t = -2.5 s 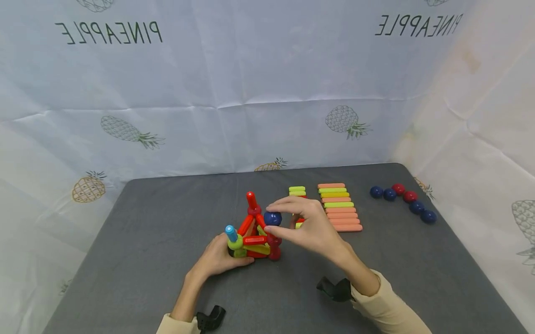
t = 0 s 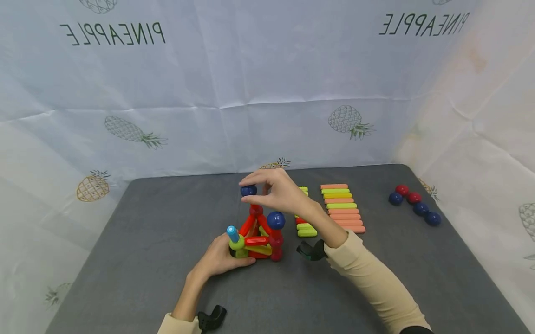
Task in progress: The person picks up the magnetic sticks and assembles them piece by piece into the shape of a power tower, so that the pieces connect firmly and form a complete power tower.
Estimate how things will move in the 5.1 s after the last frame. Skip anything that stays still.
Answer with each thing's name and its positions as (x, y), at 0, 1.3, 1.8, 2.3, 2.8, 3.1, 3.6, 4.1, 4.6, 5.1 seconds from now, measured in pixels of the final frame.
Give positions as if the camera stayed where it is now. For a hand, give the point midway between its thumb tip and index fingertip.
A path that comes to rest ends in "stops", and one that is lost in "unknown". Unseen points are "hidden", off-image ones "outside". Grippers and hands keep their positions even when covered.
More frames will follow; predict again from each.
dark blue magnetic ball: (395, 199) hidden (399, 195) (360, 163) (236, 218) (228, 225) stops
left hand: (250, 256) (252, 256) (251, 257) (250, 257) (254, 254) (250, 259) (248, 259) (252, 256) (252, 255) (221, 240)
right hand: (242, 196) (386, 176) (397, 195) (357, 164) (230, 225) (217, 233) (219, 231) (325, 209) (345, 237) (341, 233)

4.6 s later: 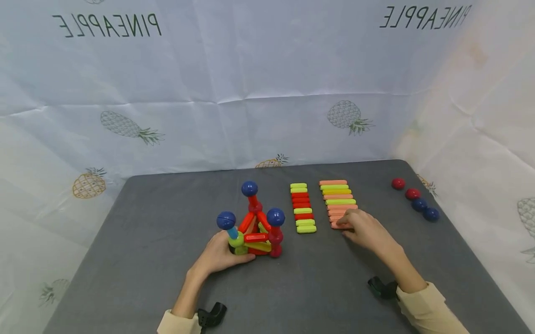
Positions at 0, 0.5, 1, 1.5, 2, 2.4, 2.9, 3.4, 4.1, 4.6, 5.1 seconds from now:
dark blue magnetic ball: (276, 217) (276, 217) (276, 217) (276, 217) (276, 217) (276, 217) (273, 217) (250, 219) (250, 219) (238, 224) (235, 224)
dark blue magnetic ball: (249, 188) (249, 188) (249, 188) (249, 188) (249, 188) (249, 188) (252, 186) (255, 183) (257, 183) (273, 200) (275, 204)
dark blue magnetic ball: (226, 220) (226, 220) (226, 219) (227, 220) (226, 221) (230, 222) (227, 218) (217, 197) (218, 196) (238, 186) (242, 185)
long salmon magnetic stick: (343, 225) (343, 223) (306, 202) (244, 231) (243, 226) (246, 227) (251, 227) (235, 216) (236, 215) (241, 204) (243, 205)
long salmon magnetic stick: (345, 218) (345, 218) (345, 218) (345, 218) (345, 218) (345, 218) (345, 218) (343, 218) (335, 204) (279, 218) (255, 223)
left hand: (250, 251) (219, 236) (226, 224) (226, 226) (227, 226) (230, 228) (242, 241) (224, 223) (242, 225) (240, 221) (233, 219)
right hand: (343, 232) (339, 229) (300, 209) (237, 239) (240, 233) (244, 237) (341, 199) (344, 225) (335, 210) (276, 227) (256, 233)

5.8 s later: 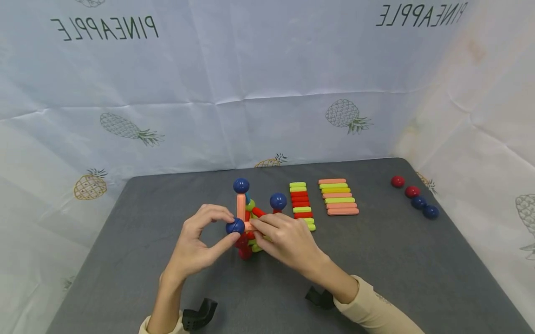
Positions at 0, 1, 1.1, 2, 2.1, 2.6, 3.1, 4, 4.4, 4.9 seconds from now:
dark blue magnetic ball: (236, 227) (222, 219) (220, 216) (222, 197) (222, 197) (232, 188) stops
dark blue magnetic ball: (278, 201) (269, 212) (264, 214) (243, 230) (242, 231) (225, 226) (215, 224) (224, 226) stops
dark blue magnetic ball: (242, 186) (249, 184) (251, 183) (267, 198) (268, 197) (266, 210) stops
long salmon magnetic stick: (241, 207) (242, 204) (242, 203) (249, 206) stops
long salmon magnetic stick: (251, 226) (248, 226) (245, 225) (231, 216) (231, 216) (232, 208) (232, 214) (234, 211) stops
long salmon magnetic stick: (344, 212) (344, 212) (344, 212) (344, 212) (338, 212) (339, 212) (330, 209) (242, 234) (244, 230) (252, 227)
left hand: (233, 233) (236, 235) (233, 229) (242, 232) (244, 232) (235, 227) (227, 243) (232, 243) stops
right hand: (250, 234) (266, 233) (262, 236) (321, 211) (332, 214) (339, 217) (330, 211) (244, 240) (242, 236) (253, 240)

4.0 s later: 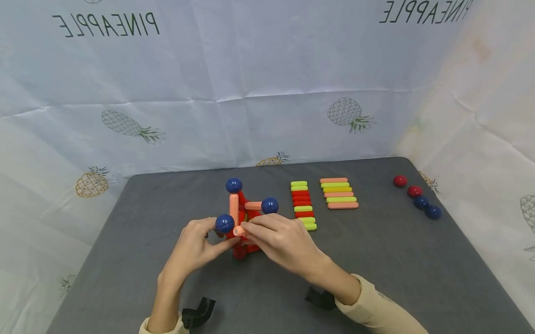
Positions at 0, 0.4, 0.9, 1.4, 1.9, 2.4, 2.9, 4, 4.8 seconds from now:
dark blue magnetic ball: (234, 186) (234, 186) (234, 185) (236, 184) (244, 185) (244, 185) (244, 185) (244, 186) (257, 185)
dark blue magnetic ball: (224, 224) (225, 224) (225, 225) (223, 223) (221, 220) (223, 221) (224, 221) (223, 222) (217, 204)
dark blue magnetic ball: (269, 206) (270, 206) (270, 205) (268, 208) (268, 217) (272, 215) (271, 215) hidden (250, 226)
long salmon magnetic stick: (234, 209) (234, 208) (234, 207) (234, 206) (238, 205) (239, 206) (239, 207) (239, 203) (243, 199)
long salmon magnetic stick: (242, 231) (243, 227) (251, 225) (250, 226) (246, 228) (248, 229) (248, 230) hidden (236, 227)
short lime magnetic stick: (310, 226) (310, 226) (310, 226) (307, 227) (305, 227) (304, 227) (303, 217) (246, 220) (233, 214)
left hand: (232, 241) (234, 241) (234, 237) (236, 225) (237, 234) (242, 239) (242, 239) (242, 238) (227, 224)
right hand: (244, 238) (243, 234) (253, 239) (271, 232) (292, 229) (303, 232) (300, 222) (238, 229) (299, 224)

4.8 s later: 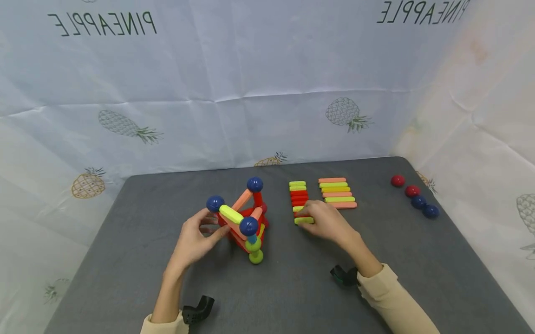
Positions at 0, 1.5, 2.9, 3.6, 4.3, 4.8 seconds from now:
magnetic stick tower structure: (247, 229) (258, 237) (254, 233) (250, 227) (260, 231) (260, 238)
dark blue magnetic ball: (255, 185) (283, 220) (270, 226) (249, 222) (239, 227) (236, 230)
dark blue magnetic ball: (215, 204) (255, 191) (258, 187) (262, 184) hidden hidden
dark blue magnetic ball: (248, 226) (234, 227) (226, 216) (221, 194) (244, 188) (253, 191)
long salmon magnetic stick: (256, 214) (258, 234) (250, 231) (237, 225) hidden hidden
long salmon magnetic stick: (242, 199) hidden (265, 213) (259, 212) (262, 226) hidden
long salmon magnetic stick: (235, 227) hidden (249, 207) (248, 198) (262, 207) hidden
short lime magnetic stick: (232, 214) (245, 207) (243, 200) (242, 189) (258, 194) (262, 199)
short lime magnetic stick: (303, 220) (261, 216) (247, 220) (234, 207) (242, 206) (245, 208)
short red magnetic stick: (298, 214) (298, 214) (298, 214) (301, 217) (275, 198) (255, 225)
left hand: (225, 225) (246, 235) (242, 230) (242, 222) (247, 224) (250, 230)
right hand: (298, 224) (257, 222) (296, 213) (299, 220) (272, 205) (255, 231)

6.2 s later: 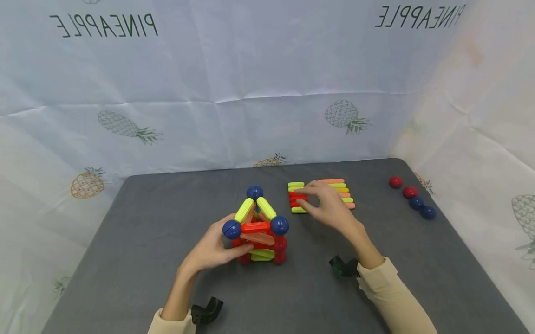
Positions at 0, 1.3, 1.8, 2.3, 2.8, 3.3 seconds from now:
dark blue magnetic ball: (232, 229) (232, 229) (234, 226) (236, 220) (247, 234) (251, 241)
dark blue magnetic ball: (279, 225) (279, 227) (280, 222) (282, 215) (286, 211) (286, 210)
dark blue magnetic ball: (255, 193) (255, 193) (256, 190) (255, 185) (248, 194) (245, 199)
long salmon magnetic stick: (258, 238) (258, 238) (261, 234) (262, 228) (270, 232) (273, 234)
short red magnetic stick: (256, 226) (255, 227) (258, 223) (258, 216) (267, 221) (270, 224)
short lime magnetic stick: (299, 210) (279, 210) (282, 207) (282, 200) (286, 197) (286, 196)
left hand: (252, 239) (233, 233) (237, 231) (237, 224) (247, 242) (248, 220)
right hand: (296, 201) (281, 214) (277, 216) (284, 197) (295, 208) (295, 203)

